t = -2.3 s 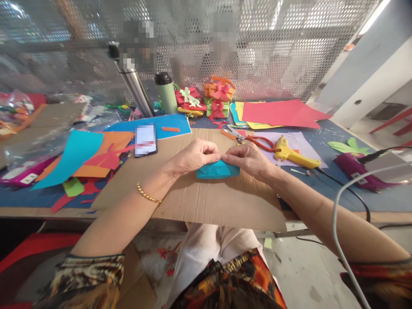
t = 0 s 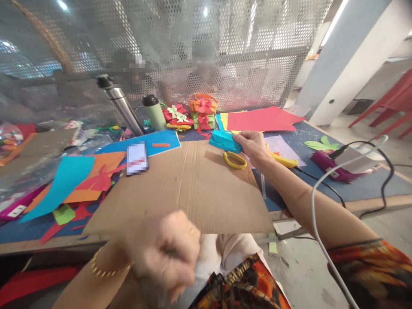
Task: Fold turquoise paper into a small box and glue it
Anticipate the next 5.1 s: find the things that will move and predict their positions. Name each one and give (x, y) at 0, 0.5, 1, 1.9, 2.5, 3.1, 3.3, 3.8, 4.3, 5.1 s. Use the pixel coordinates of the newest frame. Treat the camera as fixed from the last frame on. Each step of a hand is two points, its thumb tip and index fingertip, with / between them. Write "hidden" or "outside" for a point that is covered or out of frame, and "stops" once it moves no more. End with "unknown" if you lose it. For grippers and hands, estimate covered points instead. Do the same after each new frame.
folded turquoise paper: (225, 142) (222, 144) (212, 152) (214, 150) (211, 160) (218, 165) (219, 157) (215, 164) (224, 168) (221, 171)
right hand: (228, 132)/(236, 142) (223, 133)/(235, 144) (213, 140)/(227, 150) (211, 138)/(226, 149) (207, 148)/(222, 156) (214, 157)/(224, 162) (212, 150)/(222, 155) (214, 148)/(226, 159) (211, 158)/(221, 162) (209, 160)/(223, 163)

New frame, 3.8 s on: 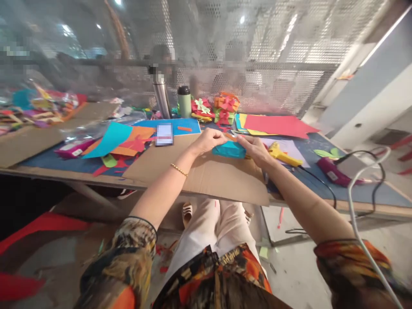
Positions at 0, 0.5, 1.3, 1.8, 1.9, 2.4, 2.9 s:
folded turquoise paper: (229, 150) (236, 155) (233, 157) (231, 151) stops
left hand: (225, 138)/(219, 143) (231, 142)/(220, 147) (233, 144)/(220, 148) (225, 140)/(215, 144) (226, 140)/(215, 145) (229, 143)/(220, 147) (229, 144)/(217, 148)
right hand: (232, 135)/(239, 148) (227, 143)/(234, 150) (225, 144)/(236, 152) (231, 138)/(241, 148) (230, 139)/(242, 148) (233, 134)/(238, 148) (228, 140)/(242, 149)

